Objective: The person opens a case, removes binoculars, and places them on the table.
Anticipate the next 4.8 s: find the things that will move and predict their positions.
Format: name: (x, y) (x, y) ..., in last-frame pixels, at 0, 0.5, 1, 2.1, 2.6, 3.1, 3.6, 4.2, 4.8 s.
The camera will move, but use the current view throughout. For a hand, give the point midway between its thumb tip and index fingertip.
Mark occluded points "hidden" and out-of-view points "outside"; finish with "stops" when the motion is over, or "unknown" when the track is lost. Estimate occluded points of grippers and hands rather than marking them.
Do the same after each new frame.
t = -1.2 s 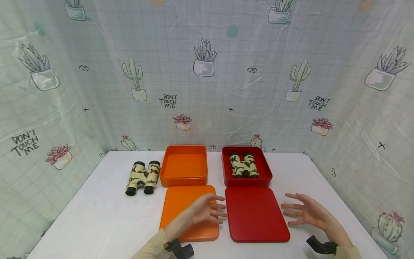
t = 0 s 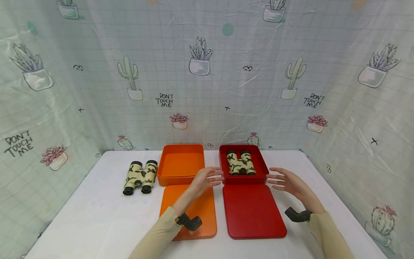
left hand: (217, 169) (215, 165) (223, 167) (230, 183) (228, 184) (225, 186) stops
right hand: (272, 169) (263, 159) (256, 155) (234, 165) (235, 165) (234, 164) (237, 163) stops

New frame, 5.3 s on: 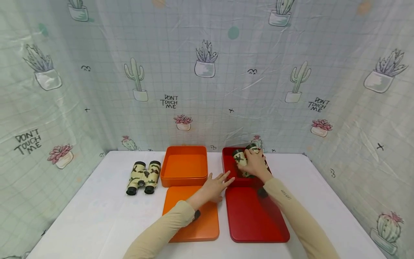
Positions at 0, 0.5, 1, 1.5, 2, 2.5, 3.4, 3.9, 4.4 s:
camouflage binoculars: (250, 160) (251, 158) (255, 158) (261, 162) (269, 167) (280, 173) (301, 182) (301, 183) (294, 183)
right hand: (241, 160) (242, 156) (244, 156) (250, 161) (257, 164) (266, 167) (289, 175) (289, 177) (284, 176)

